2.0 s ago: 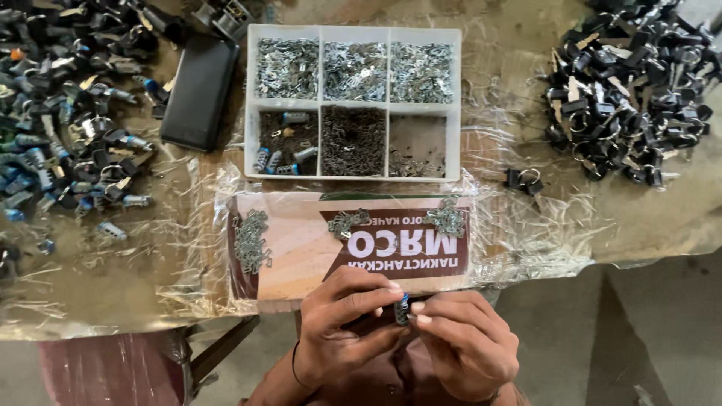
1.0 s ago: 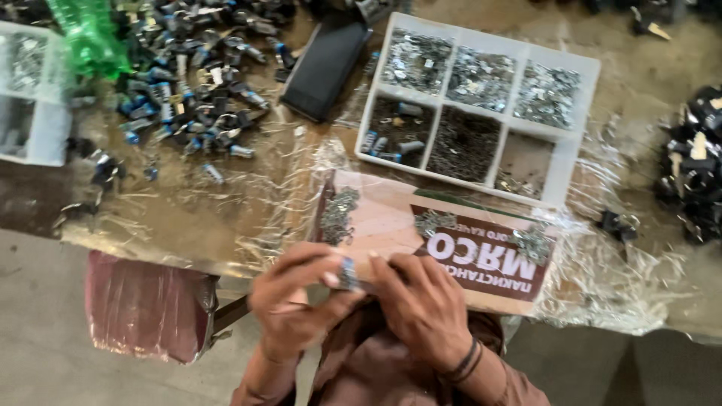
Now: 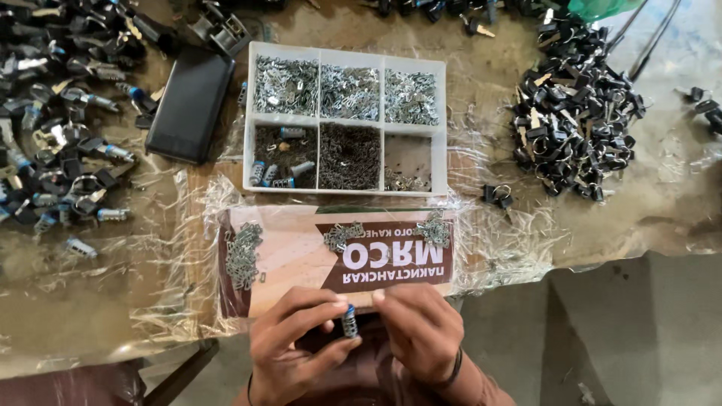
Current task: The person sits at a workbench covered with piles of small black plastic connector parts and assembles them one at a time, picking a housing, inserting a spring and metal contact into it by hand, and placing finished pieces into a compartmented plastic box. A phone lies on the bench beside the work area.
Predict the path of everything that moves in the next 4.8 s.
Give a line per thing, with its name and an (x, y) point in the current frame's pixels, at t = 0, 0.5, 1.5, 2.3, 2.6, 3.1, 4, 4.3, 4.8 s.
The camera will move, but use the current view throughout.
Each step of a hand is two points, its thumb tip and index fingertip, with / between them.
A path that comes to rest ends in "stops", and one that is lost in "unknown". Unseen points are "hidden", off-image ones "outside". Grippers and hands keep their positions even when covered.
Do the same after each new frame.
silver lock cylinder with blue end: (350, 321) (377, 318) (386, 318) (352, 309) (370, 316) (387, 322) (381, 316) (388, 313) (396, 321)
left hand: (355, 338)/(341, 303) (379, 336)/(368, 299) (382, 331)/(384, 306) (356, 325)/(344, 297) (374, 332)/(364, 302) (391, 342)/(382, 306) (383, 335)/(376, 301) (388, 331)/(384, 299) (399, 339)/(394, 303)
right hand: (381, 304)/(383, 295) (410, 310)/(409, 305) (398, 315)/(402, 302) (385, 313)/(380, 297) (394, 314)/(399, 307) (402, 323)/(409, 320) (425, 282)/(442, 262) (402, 303)/(444, 250) (423, 330)/(424, 323)

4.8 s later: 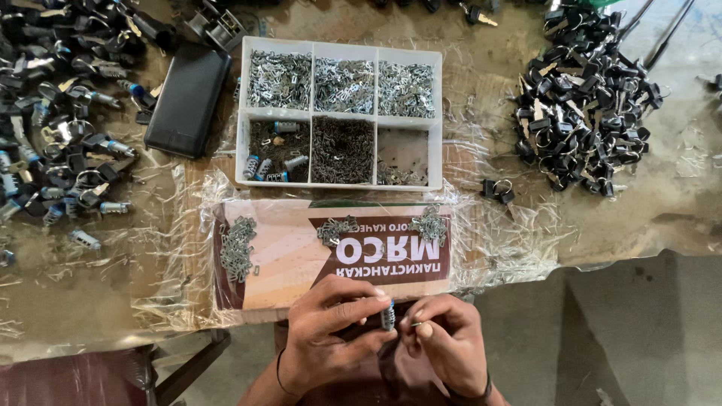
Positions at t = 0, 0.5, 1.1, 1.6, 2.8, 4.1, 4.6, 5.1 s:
silver lock cylinder with blue end: (388, 316) (387, 316) (388, 313) (389, 296) (373, 292) hidden hidden hidden
black-headed keys on a ring: (498, 191) (498, 191) (498, 191) (498, 191) (424, 293) hidden hidden hidden
left hand: (391, 334)/(385, 298) (387, 332)/(381, 296) (389, 329)/(386, 296) (385, 319)/(390, 288) (373, 298)/(374, 282) (334, 284)/(320, 264) unknown
right hand: (421, 327)/(421, 320) (405, 322)/(413, 320) (403, 318)/(419, 307) (389, 306)/(394, 286) (411, 300)/(417, 283) (451, 224)/(463, 162) (520, 79)/(543, 61) (574, 66)/(575, 50)

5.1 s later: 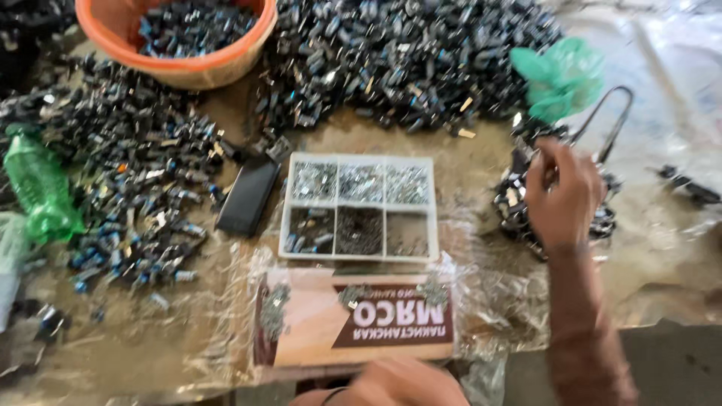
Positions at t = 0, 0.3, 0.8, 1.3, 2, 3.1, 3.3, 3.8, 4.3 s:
black-headed keys on a ring: (546, 169) (437, 301) (433, 328) (510, 260) (471, 255) stops
silver lock cylinder with blue end: (323, 239) (323, 239) (323, 239) (323, 239) hidden (396, 281) (394, 285) (343, 240) (347, 229)
left hand: outside/(474, 383) (418, 308)/(418, 284) (406, 335)/(420, 324) (308, 254)/(314, 240) (319, 238)/(319, 223) (392, 301)/(393, 274) (396, 303)/(386, 269) (361, 253)/(352, 226) (356, 246)/(346, 217)
right hand: (535, 163)/(534, 153) (452, 292)/(445, 283) (434, 324)/(426, 306) (494, 259)/(496, 247) (455, 281)/(457, 272) (404, 299)/(409, 284) (407, 303)/(412, 288) (393, 244)/(396, 230) (372, 224)/(374, 218)

